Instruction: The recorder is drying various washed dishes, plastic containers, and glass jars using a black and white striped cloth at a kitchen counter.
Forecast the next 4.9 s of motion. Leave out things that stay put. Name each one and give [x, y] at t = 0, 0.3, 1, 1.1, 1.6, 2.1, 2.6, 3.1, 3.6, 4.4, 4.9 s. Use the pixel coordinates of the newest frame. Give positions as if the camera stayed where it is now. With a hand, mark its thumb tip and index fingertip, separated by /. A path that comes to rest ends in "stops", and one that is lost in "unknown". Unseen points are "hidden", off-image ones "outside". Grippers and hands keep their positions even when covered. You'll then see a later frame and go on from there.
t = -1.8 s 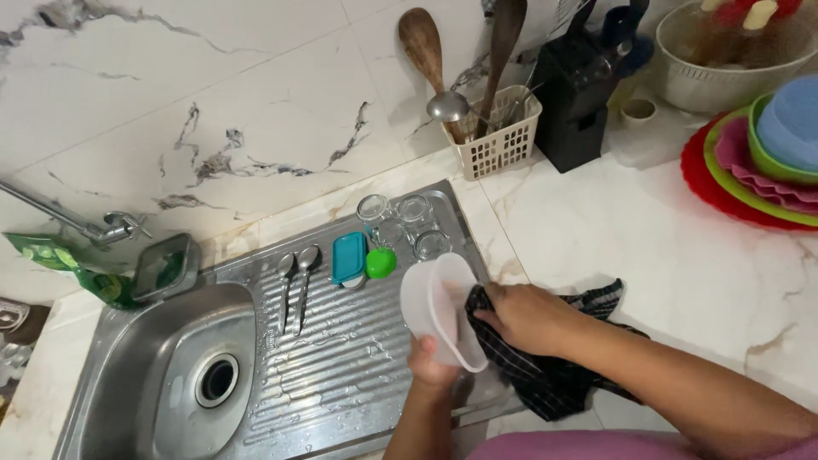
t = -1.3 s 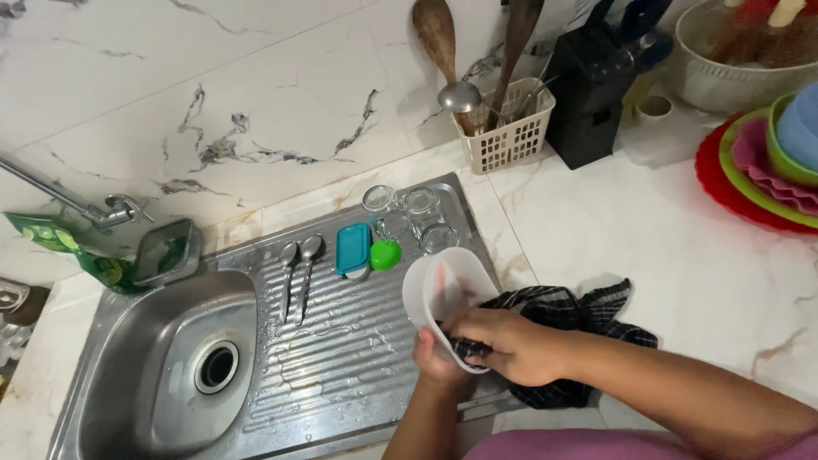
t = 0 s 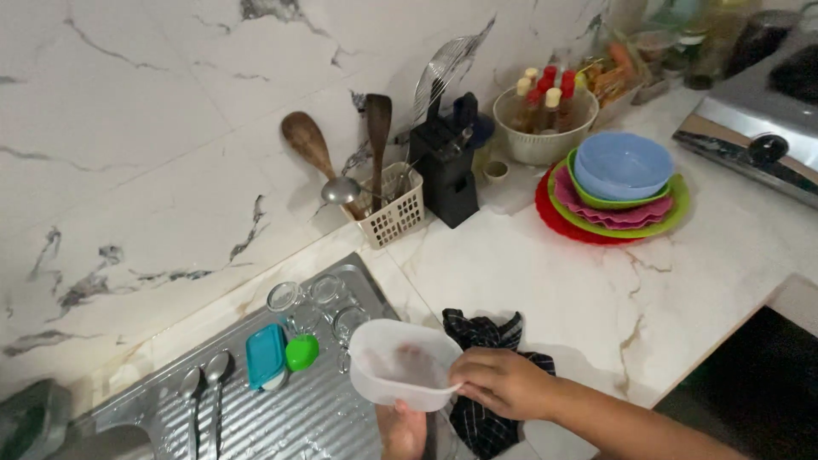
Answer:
translucent white plastic container: [404, 364] [586, 177] [543, 239] [523, 252] [492, 285] stops
black and white striped cloth: [488, 383] [488, 383] [488, 383] [488, 383] [488, 383] [474, 409] [479, 395] [469, 394] [465, 422] [469, 394] [492, 359]
metal spoon: [217, 396] [217, 396] [217, 396] [217, 396] [217, 396] [138, 450] [111, 450] [304, 415] [398, 402] [328, 389] [330, 392]
left hand: [393, 404]/[375, 355] [391, 392]/[384, 345] [334, 417]/[334, 376] [297, 436]/[296, 402] outside [209, 427]/[189, 431] [173, 441]/[169, 433] [335, 410]/[332, 401] [410, 400]/[407, 387] [348, 393]/[345, 383] [348, 395]/[345, 382]
right hand: [461, 404]/[452, 381] [594, 235]/[596, 228] [560, 260]/[560, 257] [547, 271]/[544, 267] [521, 289]/[530, 276] [461, 399]/[451, 351] [460, 367]/[461, 332] [440, 334]/[446, 315] [414, 316]/[418, 322] [480, 365]/[492, 359] [536, 354]/[515, 318]

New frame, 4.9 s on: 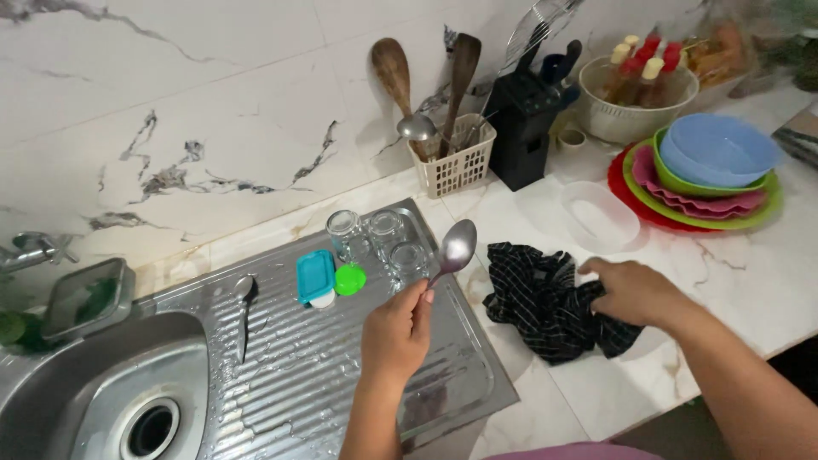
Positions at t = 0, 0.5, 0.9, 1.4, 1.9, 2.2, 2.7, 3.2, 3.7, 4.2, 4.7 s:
black and white striped cloth: [552, 303] [538, 301] [514, 319] [522, 301] [516, 304] [530, 305] [538, 308] [556, 296] [507, 301] [518, 322] [523, 306]
metal spoon: [444, 266] [469, 286] [489, 302] [490, 321] [494, 317] [496, 310] [500, 311] [465, 276] [484, 263] [498, 265] [554, 249]
left hand: [430, 293]/[427, 282] [485, 326]/[485, 310] [478, 321]/[480, 306] [467, 329]/[477, 320] [484, 333]/[485, 325] [488, 322]/[494, 309] [484, 326]/[485, 317] [455, 300]/[455, 297] [480, 301]/[480, 295] [484, 312]/[488, 300] [517, 331]/[520, 324]
right hand: [600, 305]/[583, 270] [502, 287]/[501, 268] [503, 274]/[498, 256] [502, 313]/[518, 306] [500, 310]/[519, 303] [540, 245]/[539, 266] [550, 245]/[541, 261] [615, 202]/[600, 205] [524, 273]/[534, 249] [505, 289]/[503, 272] [544, 272]/[527, 268]

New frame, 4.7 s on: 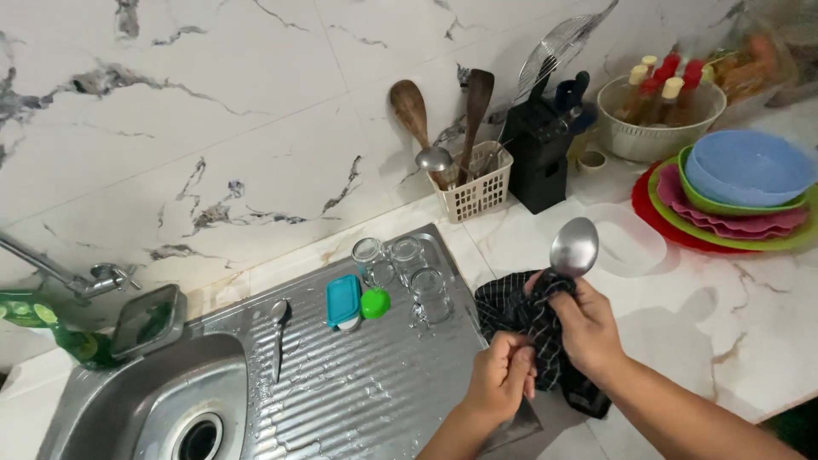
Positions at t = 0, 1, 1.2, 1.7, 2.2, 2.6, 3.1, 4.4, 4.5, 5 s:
black and white striped cloth: [537, 326] [560, 315] [555, 313] [554, 304] [582, 298] [577, 297] [570, 307] [592, 297] [607, 302] [574, 317]
metal spoon: [565, 268] [518, 339] [536, 347] [576, 332] [574, 310] [585, 311] [557, 337] [609, 337] [589, 331] [605, 325]
left hand: [529, 352]/[532, 345] [542, 341]/[560, 335] [569, 350]/[581, 335] [601, 337]/[607, 319] [597, 315]/[595, 294] [612, 314]/[604, 295] [593, 327]/[585, 302] [606, 348]/[596, 358] [593, 347]/[571, 340] [599, 340]/[588, 343]
right hand: [553, 293]/[536, 288] [555, 374]/[533, 344] [569, 376]/[547, 353] [577, 364]/[562, 355] [588, 343]/[559, 323] [590, 346]/[569, 337] [594, 363]/[579, 358] [592, 232]/[567, 228] [608, 258]/[578, 233] [560, 265]/[548, 256]

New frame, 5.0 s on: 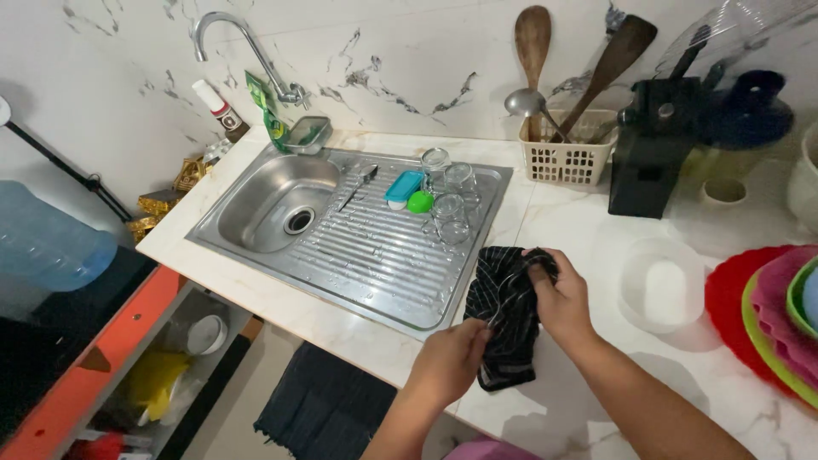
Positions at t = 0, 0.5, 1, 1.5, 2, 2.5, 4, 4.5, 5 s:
black and white striped cloth: [505, 313] [507, 318] [516, 338] [503, 300] [507, 322] [534, 313] [522, 283] [543, 299] [567, 304]
metal spoon: [491, 322] [537, 296] [589, 267] [656, 289] [693, 275] stops
metal spoon: [358, 187] [358, 187] [358, 187] [358, 187] [358, 187] [356, 182] hidden hidden [540, 307]
left hand: [487, 334]/[486, 333] [469, 337]/[468, 331] [557, 292]/[549, 288] [632, 298]/[633, 302] [462, 189]/[457, 190] [347, 190]/[346, 192] [520, 317]/[520, 312] [512, 299]/[516, 297] [519, 308]/[524, 302]
right hand: [529, 267]/[528, 253] [495, 295]/[504, 258] [497, 301]/[504, 276] [494, 304]/[494, 273] [510, 300]/[511, 268] [575, 327]/[565, 293] [537, 272]/[529, 227] [566, 247]/[559, 232] [631, 275]/[624, 260]

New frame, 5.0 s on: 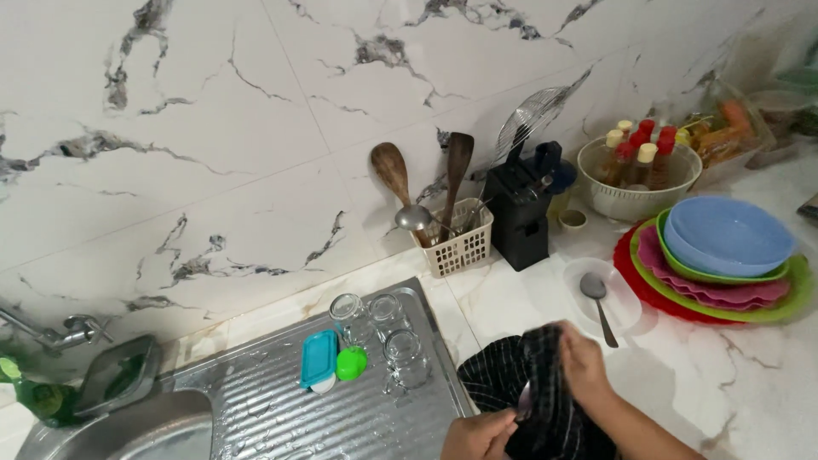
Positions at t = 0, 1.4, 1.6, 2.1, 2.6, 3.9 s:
black and white striped cloth: [530, 390] [565, 404] [520, 413] [565, 410] [540, 397] [497, 383]
metal spoon: [520, 409] [515, 415] [507, 436] [509, 402] [507, 396] [495, 346]
left hand: [509, 424]/[509, 414] [511, 439]/[501, 439] [509, 443]/[499, 441] [505, 428]/[499, 423] [492, 411]/[497, 416] unknown
right hand: [555, 336]/[541, 327] [604, 326]/[584, 330] [539, 411]/[522, 378] [595, 344]/[580, 333] [552, 347]/[549, 323] [508, 378]/[497, 362]

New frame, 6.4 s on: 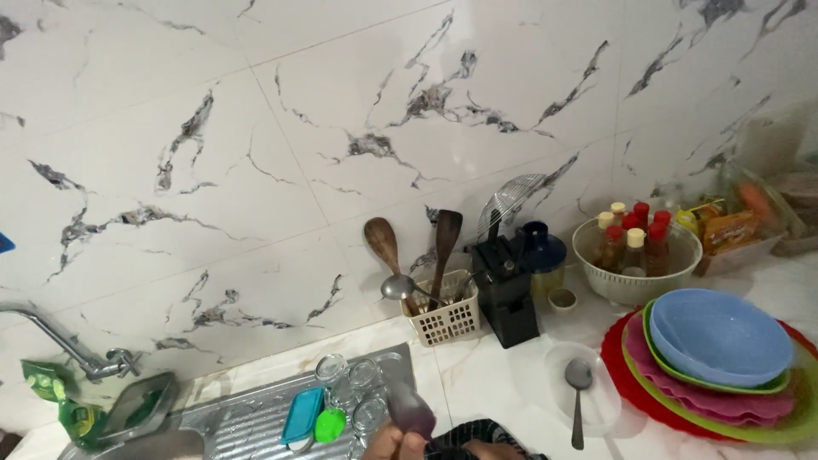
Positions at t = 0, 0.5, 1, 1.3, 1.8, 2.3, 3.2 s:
black and white striped cloth: [470, 441] [493, 448] [466, 447] [511, 430] outside outside outside
metal spoon: [412, 415] [454, 440] [366, 400] [449, 400] outside [437, 396] [584, 414]
left hand: [425, 440]/[431, 430] [447, 455]/[455, 444] [400, 430]/[411, 435] [451, 433]/[452, 447] outside [439, 429]/[439, 430] [575, 407]/[567, 394]
right hand: outside/[465, 454] outside/[466, 459] outside/[469, 436] [540, 409]/[529, 388] [519, 425]/[521, 407] [500, 433]/[503, 416] outside/[484, 445]

